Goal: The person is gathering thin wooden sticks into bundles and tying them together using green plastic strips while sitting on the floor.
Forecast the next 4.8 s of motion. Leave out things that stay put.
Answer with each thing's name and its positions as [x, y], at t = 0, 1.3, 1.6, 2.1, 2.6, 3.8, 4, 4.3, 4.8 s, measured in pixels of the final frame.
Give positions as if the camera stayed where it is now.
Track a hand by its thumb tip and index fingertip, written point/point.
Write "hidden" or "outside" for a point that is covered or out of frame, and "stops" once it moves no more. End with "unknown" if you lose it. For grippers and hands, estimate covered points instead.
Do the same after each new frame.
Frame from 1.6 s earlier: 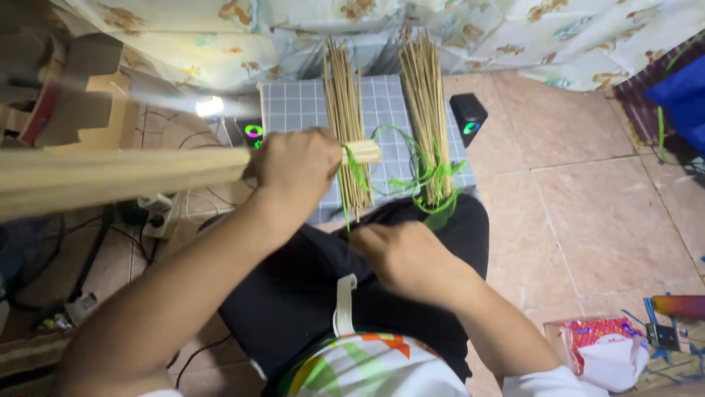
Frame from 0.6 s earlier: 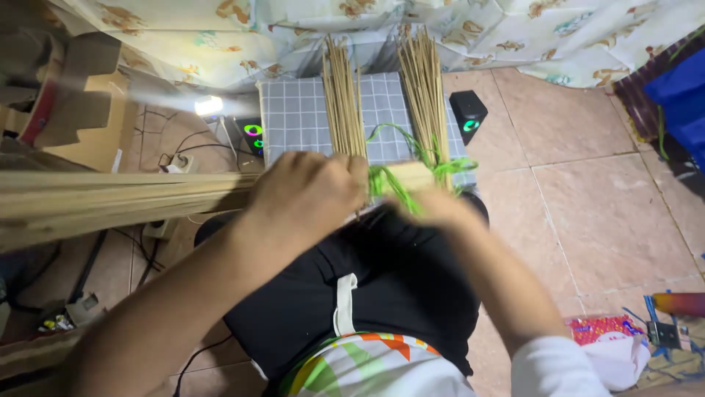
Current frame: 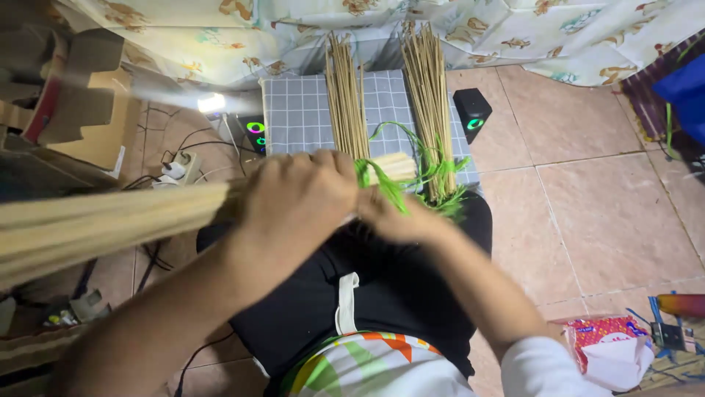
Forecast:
bundle of thin wooden sticks: [182, 210] [190, 205] [202, 216] [314, 253] [338, 256] [338, 242] [337, 246] [334, 248] [336, 242]
green plastic strip: [377, 180] [371, 192] [388, 207] [364, 188] [383, 175] [374, 170] [377, 174] [372, 167] [374, 157]
left hand: [322, 164]/[327, 174] [336, 182]/[336, 197] [362, 202]/[354, 203] [365, 164]/[364, 175] [382, 163]/[382, 163] [376, 138]/[370, 144] [368, 152]/[358, 174] [367, 148]/[365, 168] [373, 161]/[372, 154]
right hand: [362, 203]/[370, 208] [393, 238]/[397, 243] [380, 159]/[382, 170] [400, 210]/[399, 217] [404, 151]/[398, 167] [368, 165]/[362, 162] [359, 177]/[359, 169] [364, 164]/[362, 161] [383, 145]/[382, 153]

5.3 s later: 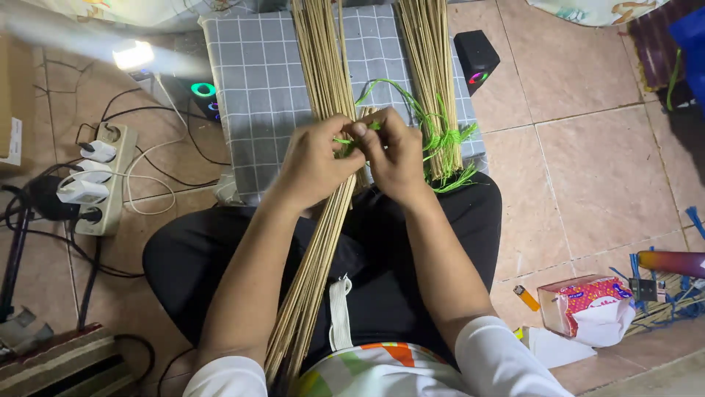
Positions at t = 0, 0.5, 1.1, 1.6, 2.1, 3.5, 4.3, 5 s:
bundle of thin wooden sticks: [323, 243] [328, 246] [328, 242] [329, 243] [332, 241] [465, 69] [461, 75] [461, 75]
bundle of thin wooden sticks: [325, 75] [325, 75] [325, 75] [325, 75] [325, 75] [325, 75] [339, 76] [344, 67]
green plastic strip: [352, 139] [370, 142] [360, 163] [368, 158] [365, 155] [454, 138] [465, 141] [465, 141]
left hand: [361, 151]/[359, 136] [362, 141]/[367, 135] [352, 149]/[362, 151] [356, 148]/[363, 145] [347, 124]/[343, 135] [341, 146]/[328, 135] [334, 137]/[335, 142] [338, 146]/[332, 143]
right hand: [360, 123]/[360, 129] [372, 121]/[371, 125] [369, 145]/[371, 127] [370, 150]/[365, 142] [390, 150]/[386, 154] [457, 125]/[476, 104] [344, 174]/[366, 130] [357, 153]/[370, 137]

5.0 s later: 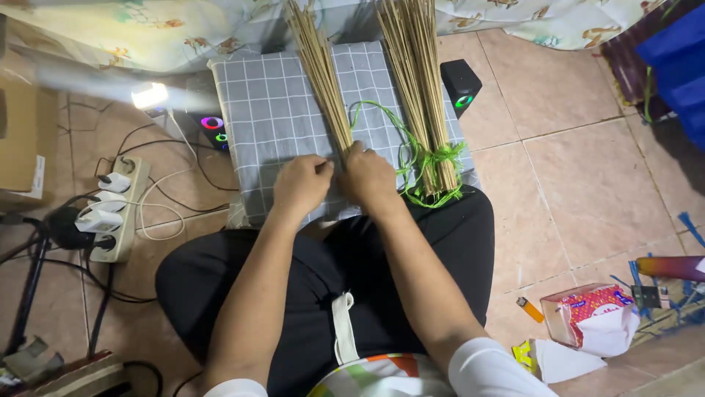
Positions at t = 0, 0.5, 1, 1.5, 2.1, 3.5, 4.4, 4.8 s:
bundle of thin wooden sticks: [329, 97] [338, 104] [333, 110] [285, 112] [336, 83] [354, 75] [276, 89] [294, 78]
green plastic strip: [386, 110] [386, 110] [386, 110] [369, 126] [389, 125] [367, 156] [375, 130] [381, 109]
left hand: [328, 168]/[323, 166] [318, 171]/[315, 170] [357, 149]/[348, 162] [331, 146]/[335, 148] [340, 140]/[343, 147] [336, 149]/[321, 108] [309, 135]/[315, 145] [316, 129]/[316, 135]
right hand: [347, 174]/[359, 158] [357, 165]/[365, 157] [366, 197]/[350, 177] [346, 175]/[346, 159] [456, 121]/[445, 113] [359, 98]/[349, 80] [420, 112]/[443, 73] [355, 145]/[349, 126]

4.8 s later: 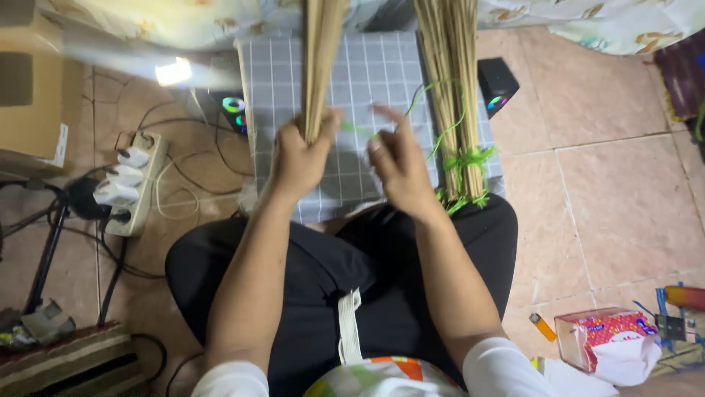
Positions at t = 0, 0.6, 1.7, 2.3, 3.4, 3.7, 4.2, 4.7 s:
bundle of thin wooden sticks: [318, 66] [298, 81] [194, 164] [202, 246] [241, 223] [235, 233] [213, 242] [211, 237]
green plastic strip: [410, 108] [404, 102] [409, 123] [410, 132] [404, 130] [404, 144] [437, 153] [418, 173]
left hand: [336, 122]/[336, 128] [347, 113]/[353, 143] [362, 208]/[365, 179] [350, 227]/[325, 228] [385, 213]/[379, 182] [394, 224]/[382, 214] [385, 215]/[388, 208] [387, 205]/[375, 207]
right hand: [376, 141]/[371, 121] [352, 191]/[352, 159] [379, 211]/[386, 198] [423, 162]/[425, 146] [405, 182]/[411, 174] [401, 193]/[405, 185] [398, 201]/[415, 179] [409, 204]/[440, 171]

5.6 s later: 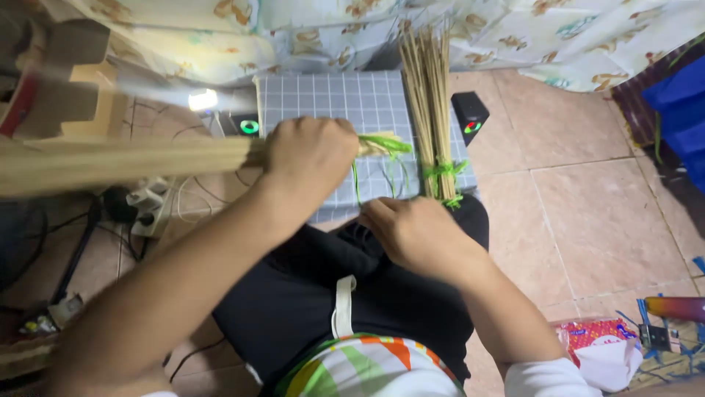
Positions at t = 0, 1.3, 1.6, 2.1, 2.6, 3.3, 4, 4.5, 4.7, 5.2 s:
bundle of thin wooden sticks: [182, 157] [204, 188] [188, 170] [179, 198] [205, 186] [191, 192] [207, 227] [207, 256] [218, 260] [330, 242]
green plastic strip: [380, 152] [405, 186] [390, 170] [365, 172] [394, 196] [368, 178] [384, 194] [376, 206] [395, 224] [368, 149]
left hand: [336, 135]/[333, 146] [351, 167]/[354, 156] [330, 161]/[336, 150] [337, 174]/[334, 177] [357, 178]/[350, 191] [336, 172]/[334, 173] [367, 202]/[351, 197] [356, 213]/[353, 211] [379, 234]/[370, 225] [376, 169]/[369, 168]
right hand: [370, 216]/[383, 224] [379, 164]/[378, 165] [385, 201]/[389, 206] [349, 205]/[352, 211] [383, 170]/[385, 181] [374, 202]/[371, 196] [379, 182]/[375, 186] [393, 205]/[399, 209] [383, 185]/[387, 196] [388, 158]/[395, 172]

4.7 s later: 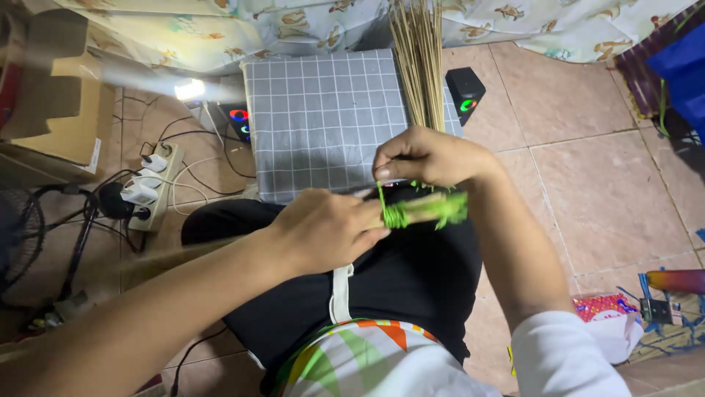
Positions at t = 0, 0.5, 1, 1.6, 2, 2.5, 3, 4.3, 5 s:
bundle of thin wooden sticks: [215, 251] [328, 234] [338, 207] [340, 206] [337, 208] [336, 206] [336, 198] [325, 190] [318, 194]
green plastic strip: [393, 215] [366, 139] [363, 121] [362, 117] [352, 110] [370, 124] [370, 113] [348, 123] [352, 124]
left hand: [376, 224]/[368, 216] [374, 159]/[367, 159] [361, 117]/[365, 124] [355, 108]/[352, 129] [360, 114]/[361, 116] [358, 105]/[351, 119] [355, 127]/[367, 122] [339, 120]/[345, 125] [347, 109]/[344, 120]
right hand: [380, 175]/[385, 186] [386, 148]/[393, 162] [374, 120]/[374, 132] [379, 120]/[368, 106] [354, 122]/[350, 117] [357, 127]/[357, 131] [360, 114]/[358, 109] [362, 123]/[362, 106] [360, 120]/[355, 121]

